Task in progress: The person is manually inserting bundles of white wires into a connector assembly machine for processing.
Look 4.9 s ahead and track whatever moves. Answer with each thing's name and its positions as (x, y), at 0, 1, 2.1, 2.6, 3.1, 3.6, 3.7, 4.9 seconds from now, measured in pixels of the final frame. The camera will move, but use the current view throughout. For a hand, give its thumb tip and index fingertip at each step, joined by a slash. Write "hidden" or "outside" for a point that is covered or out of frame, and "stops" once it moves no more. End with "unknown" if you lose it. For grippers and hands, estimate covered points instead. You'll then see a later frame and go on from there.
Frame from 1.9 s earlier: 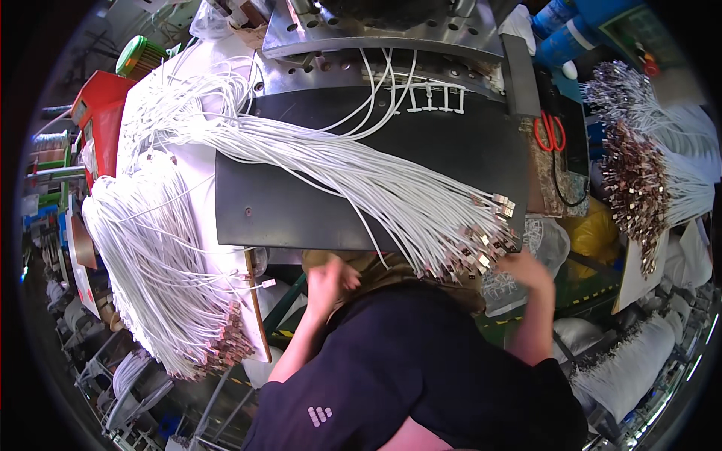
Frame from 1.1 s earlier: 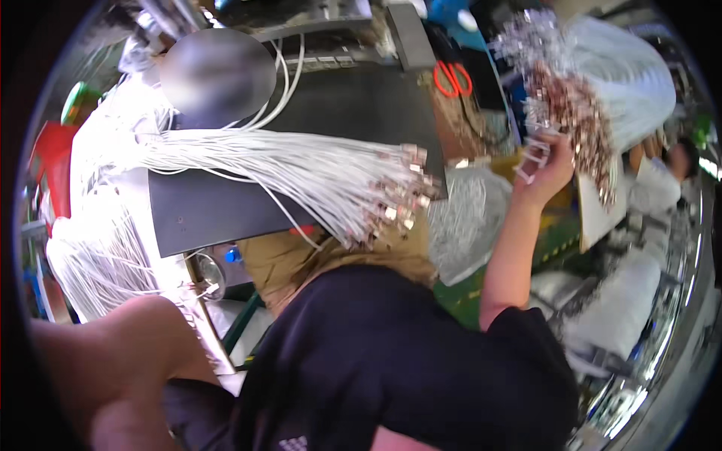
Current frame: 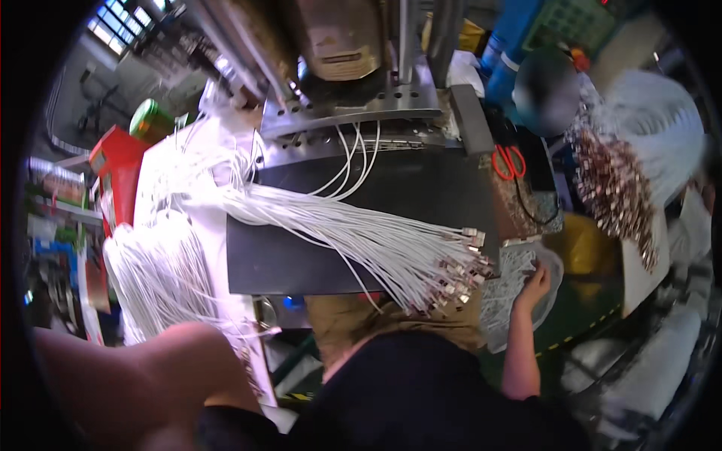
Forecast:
metal connector jig bar: (389, 144) (389, 144) (389, 144) (389, 144) (389, 144) (390, 148) (399, 149) (406, 149)
bunch of four white cables: hidden hidden (366, 169) (407, 216) (393, 188) (385, 184) (385, 185) (397, 192)
left hand: (150, 371)/(125, 361) (375, 239)/(382, 210) (330, 169)/(327, 172) (385, 214)/(382, 230) (409, 184)/(417, 184) (393, 173)/(400, 172) (394, 175)/(400, 176) (405, 188)/(412, 195)
right hand: (540, 264)/(535, 259) (417, 210)/(414, 199) (408, 198)/(399, 174) (418, 207)/(408, 191) (418, 201)/(409, 193) (417, 168)/(409, 140) (418, 169)/(412, 142) (423, 167)/(414, 159)

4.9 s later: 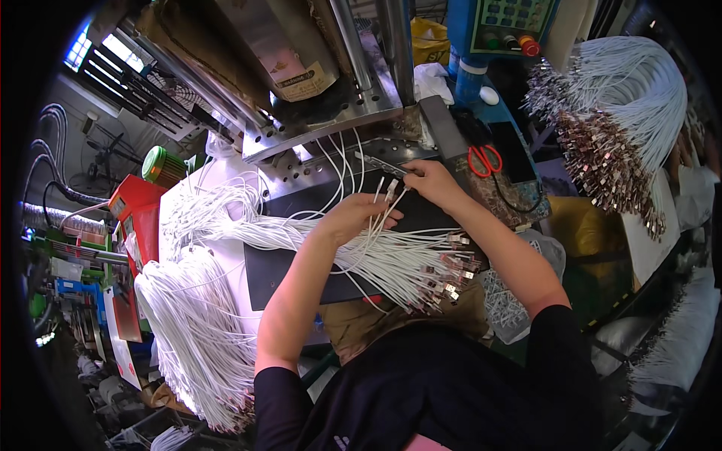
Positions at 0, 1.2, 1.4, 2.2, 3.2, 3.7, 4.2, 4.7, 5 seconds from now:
white plastic runner: hidden hidden hidden hidden (354, 159) (370, 176) stops
metal connector jig bar: (386, 166) (397, 175) (398, 179) (393, 188) (393, 188) (374, 174) hidden hidden hidden
metal connector jig bar: hidden hidden hidden hidden (343, 155) (378, 165) stops
bunch of four white cables: (344, 169) (344, 169) (344, 169) (335, 163) (203, 190) hidden hidden hidden hidden
bunch of four white cables: (384, 205) (384, 208) (386, 210) (394, 222) (394, 222) (381, 203) (343, 128) (341, 161) (350, 156)
left hand: (389, 200)/(397, 205) (384, 193)/(388, 201) (380, 185)/(385, 194) (368, 171)/(354, 174) (196, 195)/(195, 190) (385, 230)/(382, 220) (362, 140)/(352, 147) (331, 139)/(326, 123) (330, 137)/(323, 120)
right hand: (404, 179)/(397, 173) (401, 191)/(406, 177) (404, 193)/(408, 180) (409, 171)/(407, 162) (373, 144)/(373, 124) (410, 177)/(405, 162) (366, 74)/(361, 79) (337, 143)/(336, 123) (356, 134)/(355, 114)

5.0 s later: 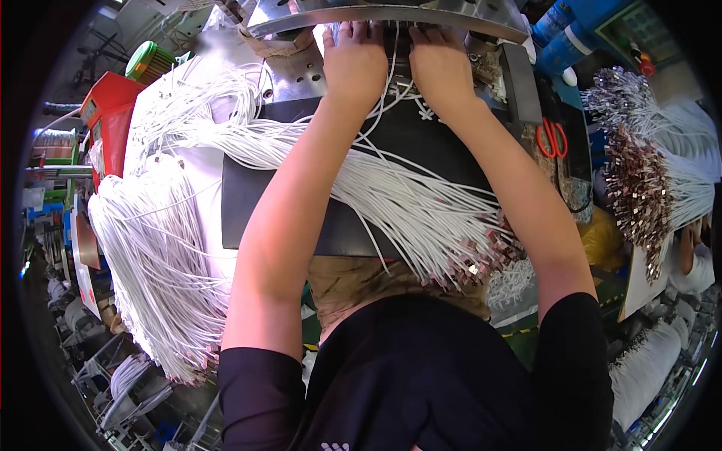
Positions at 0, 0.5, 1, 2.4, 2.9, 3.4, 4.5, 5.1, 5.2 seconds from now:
white plastic runner: (420, 106) (420, 106) (420, 106) (573, 156) hidden hidden hidden hidden hidden
bunch of four white cables: hidden hidden hidden hidden hidden hidden (411, 118) (441, 161) (407, 172)
left hand: (374, 44)/(370, 22) (306, 264)/(321, 276) (295, 254)/(303, 257) unknown
right hand: (408, 50)/(414, 28) (535, 247)/(529, 251) (474, 281)/(485, 255) (593, 168)/(583, 164) (525, 259)/(528, 257) (484, 164)/(471, 140) (459, 145)/(454, 138) (493, 118)/(474, 110) (445, 140)/(425, 125)

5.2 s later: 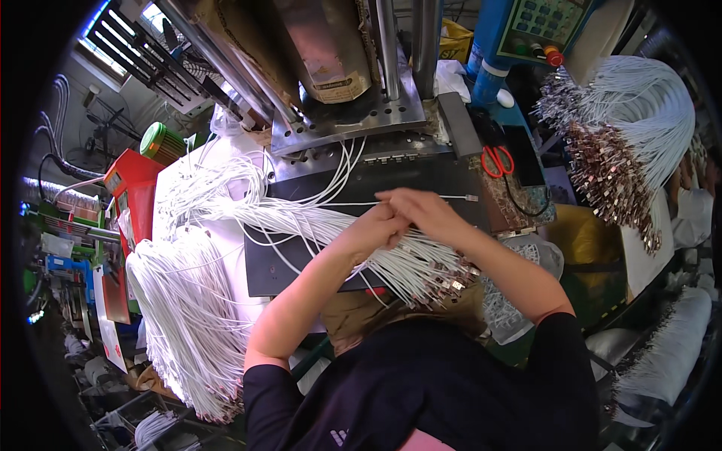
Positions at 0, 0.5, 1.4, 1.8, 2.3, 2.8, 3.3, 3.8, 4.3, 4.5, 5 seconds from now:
metal connector jig bar: (393, 159) (393, 158) (390, 155) (392, 155) (396, 169) (403, 169) (406, 171) (396, 181) (391, 183) stops
bunch of four white cables: (347, 162) (347, 162) (347, 162) (347, 162) (347, 162) (347, 162) (347, 162) (347, 162) (347, 134) (351, 134) (299, 212)
bunch of four white cables: (384, 220) (378, 195) (388, 198) (386, 202) (389, 201) (394, 200) (397, 205) (401, 215) stops
left hand: (409, 211)/(417, 219) (384, 172)/(391, 171) (402, 187)/(407, 195) (396, 184)/(401, 191) (403, 186)/(405, 194) (396, 181)/(401, 191) (388, 179)/(392, 193) (384, 186)/(376, 195) (353, 136)/(360, 146) (347, 141)/(355, 153) (309, 202)/(310, 199)
right hand: (406, 189)/(392, 180) (418, 166)/(413, 146) (414, 168)/(402, 166) (414, 171)/(406, 163) (410, 182)/(409, 169) (414, 188)/(415, 176) (415, 192)/(415, 179) (420, 181)/(421, 170) (382, 81)/(383, 71) (379, 68)/(379, 64) (396, 147)/(398, 128)

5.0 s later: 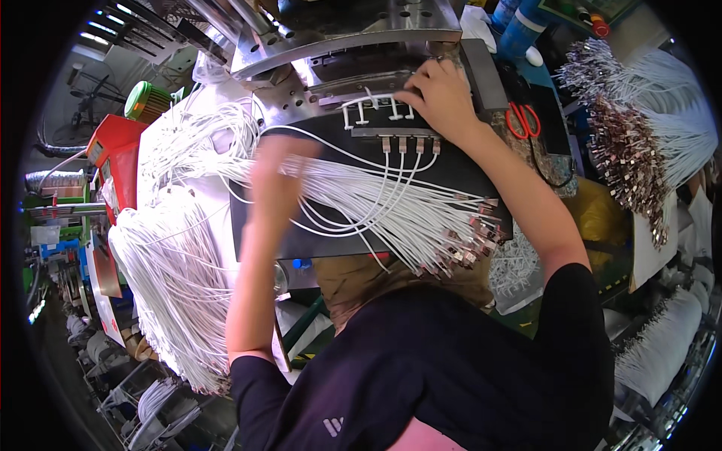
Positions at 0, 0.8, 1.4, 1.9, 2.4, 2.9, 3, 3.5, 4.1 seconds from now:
white plastic runner: (378, 107) (391, 116) stops
metal connector jig bar: (378, 92) (399, 105) stops
bunch of four white cables: (406, 171) (386, 62) (351, 98) (358, 96) (365, 92) (357, 97) stops
left hand: (300, 155)/(302, 151) (393, 86)/(376, 95) (340, 73)/(333, 64) (343, 66)/(332, 43) (354, 65)/(344, 42) (314, 268)/(329, 272) (302, 264)/(312, 262) (304, 263)/(314, 264) (323, 273)/(339, 277)
right hand: (405, 94)/(407, 73) (395, 18)/(401, 3) (358, 65)/(359, 44) (356, 67)/(363, 37) (374, 66)/(379, 53) (503, 247)/(500, 247) (474, 259)/(473, 248) (473, 268)/(477, 247) (521, 229)/(510, 238)

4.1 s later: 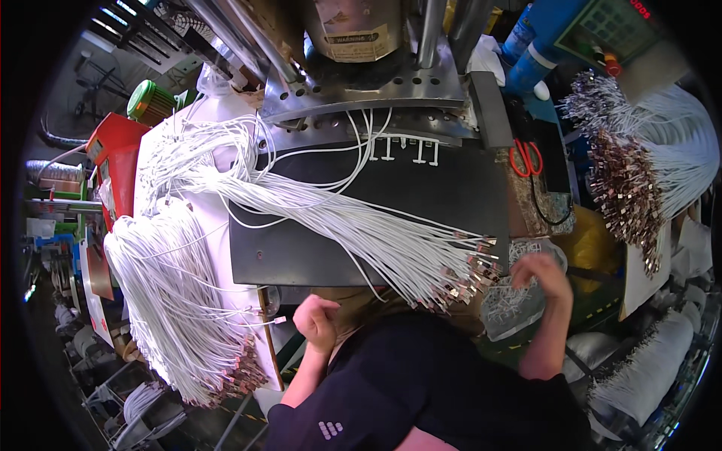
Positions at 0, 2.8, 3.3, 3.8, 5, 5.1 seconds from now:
bunch of four white cables: hidden hidden hidden (376, 154) (394, 176) (388, 170)
right hand: (518, 265)/(507, 271) (532, 255)/(524, 254) (428, 175)/(429, 170) (431, 170)/(436, 159) (420, 175)/(408, 151) (438, 152)/(433, 125)

